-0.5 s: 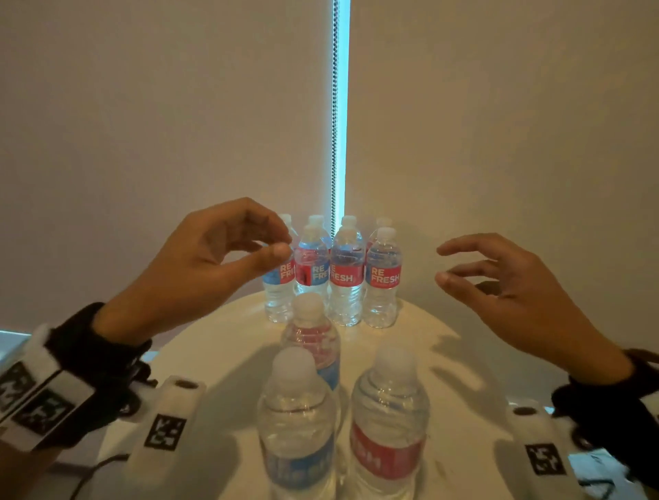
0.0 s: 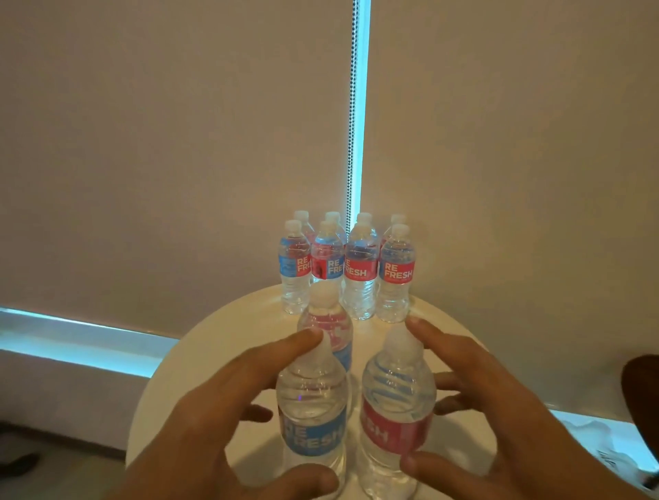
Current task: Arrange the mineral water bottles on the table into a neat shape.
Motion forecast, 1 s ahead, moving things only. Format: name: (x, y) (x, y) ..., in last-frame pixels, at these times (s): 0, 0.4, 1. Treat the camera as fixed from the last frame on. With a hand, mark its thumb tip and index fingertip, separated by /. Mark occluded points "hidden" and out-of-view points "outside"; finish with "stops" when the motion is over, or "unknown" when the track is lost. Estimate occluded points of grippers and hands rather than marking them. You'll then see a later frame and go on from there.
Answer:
water bottle with blue and pink label: (312, 414) (309, 419) (239, 292)
water bottle with pink label: (396, 412) (401, 415) (393, 276)
left hand: outside/(319, 334) (346, 488)/(323, 351) (256, 301)/(242, 226)
right hand: outside/(388, 339) (403, 497)/(397, 337) (378, 289)/(389, 211)

